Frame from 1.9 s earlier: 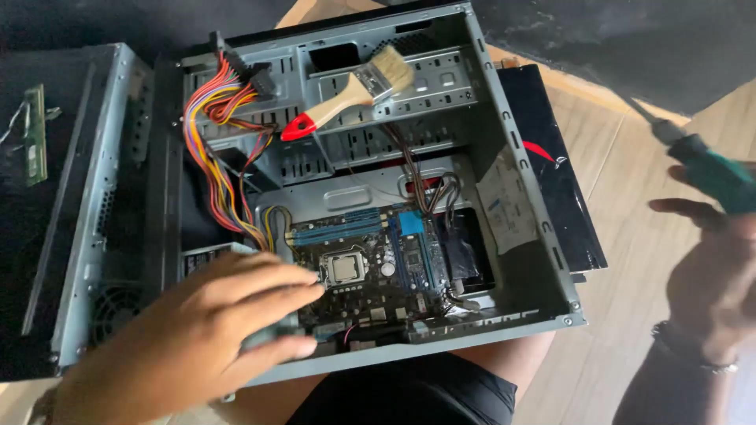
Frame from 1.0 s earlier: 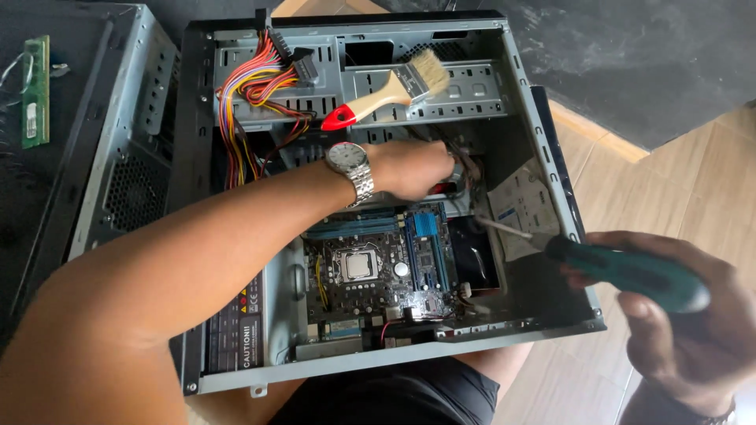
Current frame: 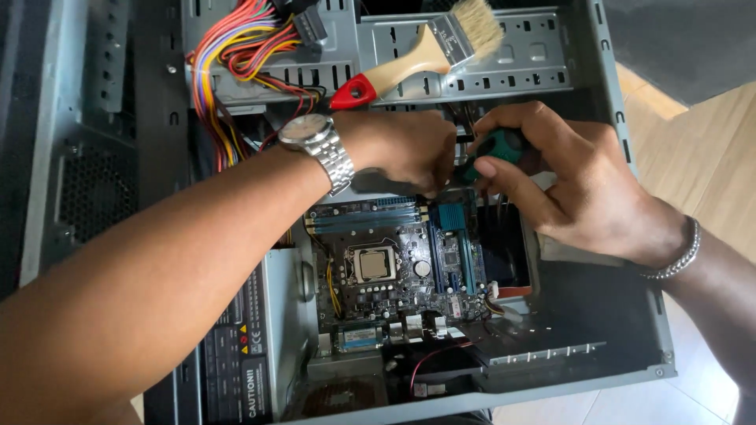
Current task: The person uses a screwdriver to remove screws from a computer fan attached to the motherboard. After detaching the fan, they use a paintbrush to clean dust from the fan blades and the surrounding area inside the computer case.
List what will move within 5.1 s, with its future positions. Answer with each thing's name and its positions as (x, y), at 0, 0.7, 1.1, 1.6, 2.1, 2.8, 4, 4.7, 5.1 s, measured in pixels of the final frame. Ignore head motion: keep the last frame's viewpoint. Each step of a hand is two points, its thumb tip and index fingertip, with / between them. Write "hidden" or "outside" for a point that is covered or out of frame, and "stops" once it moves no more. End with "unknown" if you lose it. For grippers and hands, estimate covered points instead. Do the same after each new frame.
green-handled screwdriver: (496, 150) (492, 158) (499, 164) (503, 166) (492, 171) (459, 157) (474, 134) (485, 142) (475, 140)
left hand: (439, 196)/(429, 196) (440, 201)/(431, 193) (450, 194)/(429, 197) (453, 194)/(426, 194) (447, 191)/(426, 198) (445, 180)/(426, 174) (474, 181)/(467, 158) (471, 194)/(450, 171) (465, 191)/(448, 175)
right hand: (482, 170)/(484, 130) (467, 188)/(486, 129) (464, 190)/(499, 138) (464, 197)/(508, 137) (455, 210)/(497, 150) (408, 163)/(507, 182) (458, 147)/(488, 99) (469, 151)/(482, 100) (483, 144)/(481, 105)

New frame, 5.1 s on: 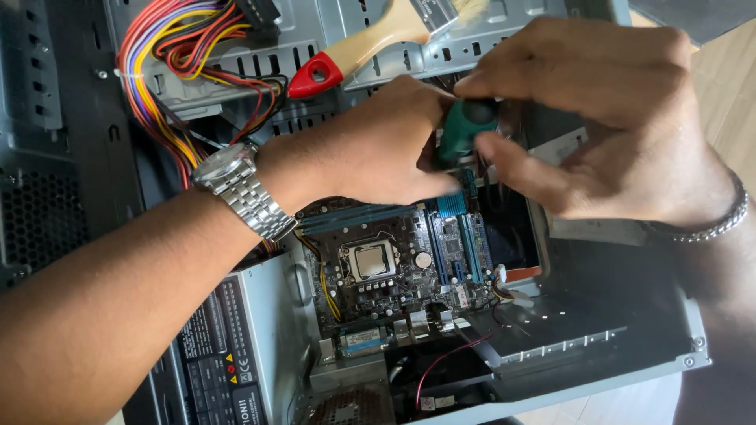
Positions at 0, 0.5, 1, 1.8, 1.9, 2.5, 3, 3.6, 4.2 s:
green-handled screwdriver: (465, 128) (470, 131) (488, 99) outside outside (407, 41) (458, 197) (312, 249) (297, 181)
left hand: (459, 183)/(439, 168) (461, 177)/(445, 164) (484, 162)/(451, 146) (445, 43)/(444, 50) (439, 42)/(444, 53) (456, 90)/(448, 101) (494, 251)/(482, 230) (323, 285)/(306, 270) (292, 210)/(276, 218)
right hand: (474, 137)/(468, 87) (471, 148)/(469, 93) (527, 76)/(514, 38) (462, 176)/(477, 174) (524, 126)/(519, 124) (604, 170)/(598, 162) (663, 186)/(669, 167) (413, 357)/(359, 259) (280, 223)/(258, 150)

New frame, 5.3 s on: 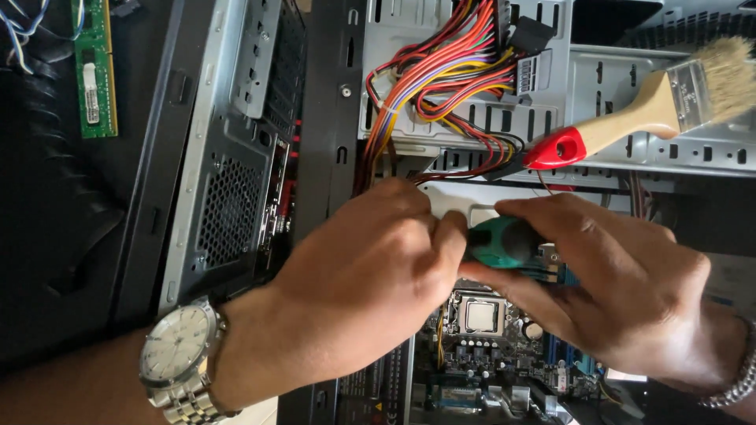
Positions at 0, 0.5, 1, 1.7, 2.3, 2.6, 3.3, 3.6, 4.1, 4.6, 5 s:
green-handled screwdriver: (499, 242) (474, 252) (451, 258) (458, 279) (451, 273) (447, 273) (435, 266) (449, 269) (462, 271) (456, 280) (467, 281)
left hand: (437, 235)/(450, 231) (423, 247)/(462, 202) (428, 268)/(479, 174) (438, 280)/(475, 174) (471, 299)/(477, 177) (468, 268)/(472, 190) (427, 251)/(420, 256) (466, 265)/(475, 231) (443, 257)/(452, 244) (448, 274)/(478, 208) (462, 275)/(458, 233)
right hand: (474, 288)/(511, 208) (433, 292)/(483, 219) (446, 301)/(443, 214) (464, 302)/(458, 247) (460, 303)/(468, 254) (479, 310)/(486, 249) (548, 344)/(493, 267) (520, 319)/(496, 279) (501, 290)/(484, 246) (496, 300)/(473, 250) (491, 313)/(486, 259)

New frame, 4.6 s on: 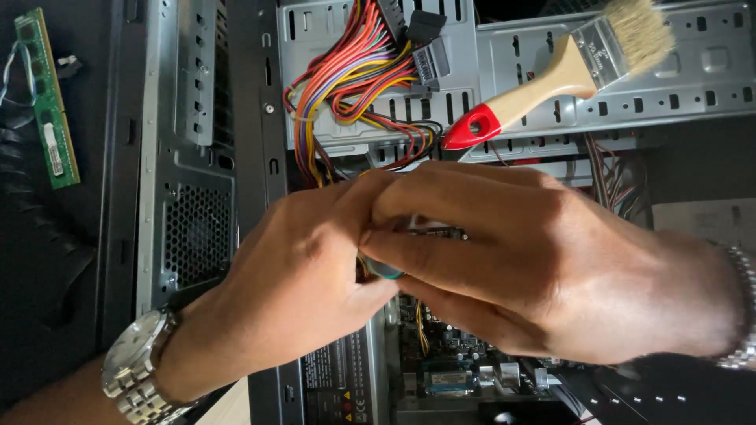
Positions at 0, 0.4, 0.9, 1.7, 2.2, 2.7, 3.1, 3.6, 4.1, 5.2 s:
green-handled screwdriver: (383, 266) (392, 265) (395, 225) (394, 233) (394, 236) (394, 236) (393, 237) (393, 238) (390, 228) (402, 246)
left hand: (394, 263)/(407, 196) (407, 261)/(390, 222) (400, 234)/(393, 218) (397, 258)/(385, 218) (395, 258)/(385, 224) (391, 253)/(385, 223) (389, 252)/(384, 224) (398, 257)/(386, 217) (409, 248)/(391, 213) (392, 247)/(410, 191)
right hand: (401, 278)/(368, 235) (397, 290)/(383, 241) (415, 290)/(381, 237) (401, 273)/(389, 199) (399, 274)/(390, 202) (401, 278)/(396, 207) (401, 278)/(396, 203) (403, 276)/(398, 207) (417, 288)/(370, 233) (405, 281)/(367, 249)

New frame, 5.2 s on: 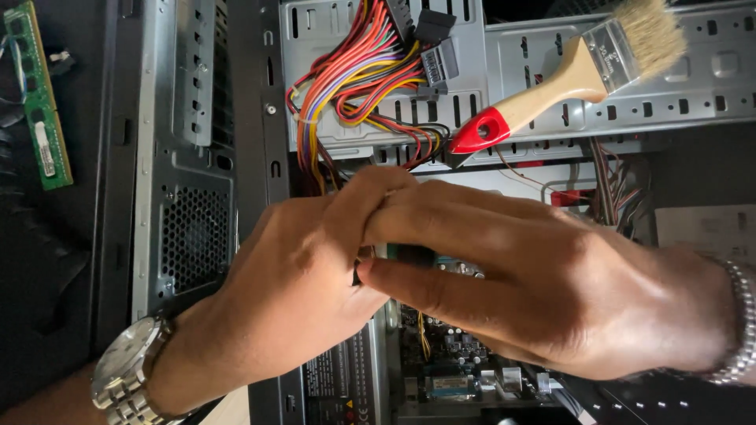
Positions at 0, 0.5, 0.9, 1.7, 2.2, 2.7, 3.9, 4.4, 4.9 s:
green-handled screwdriver: (404, 254) (357, 222) (320, 224) (345, 215) (365, 254) (352, 258) (364, 281) outside outside
left hand: (392, 253)/(411, 196) (384, 237)/(376, 208) (339, 262)/(325, 227) (342, 251)/(339, 190) (367, 284)/(356, 243) (390, 281)/(384, 211) (414, 293)/(393, 216) outside (631, 295)/(708, 236)
right hand: (407, 292)/(369, 260) (429, 225)/(428, 201) (432, 233)/(427, 237) (422, 229)/(422, 236) (489, 248)/(482, 256) outside outside outside outside

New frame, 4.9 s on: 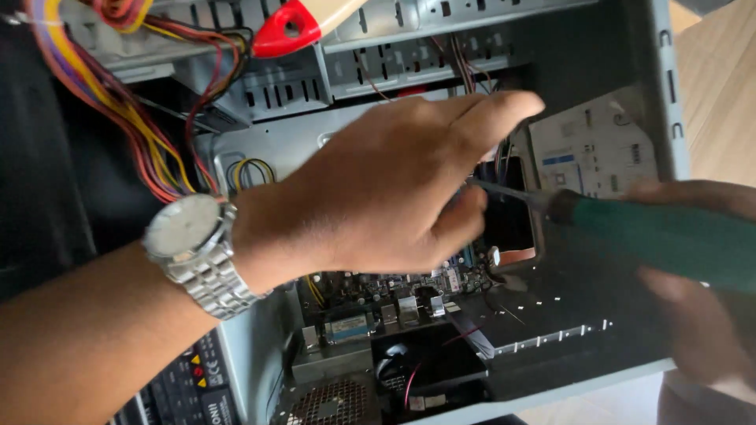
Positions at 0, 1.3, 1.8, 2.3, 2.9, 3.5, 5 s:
green-handled screwdriver: (632, 230) (547, 361) (547, 363) (515, 358) (508, 342) (535, 342) (533, 314)
left hand: (473, 188)/(527, 108) (392, 195)/(398, 214) (393, 203)/(402, 210) (457, 289)/(480, 309) (486, 341)/(476, 333) (475, 322)/(488, 322) (494, 295)/(483, 310)
right hand: (645, 274)/(634, 199) (586, 367)/(548, 335) (596, 343)/(547, 329) (559, 393)/(548, 343) (531, 381)/(541, 320) (565, 359)/(553, 327) (595, 336)/(556, 285)

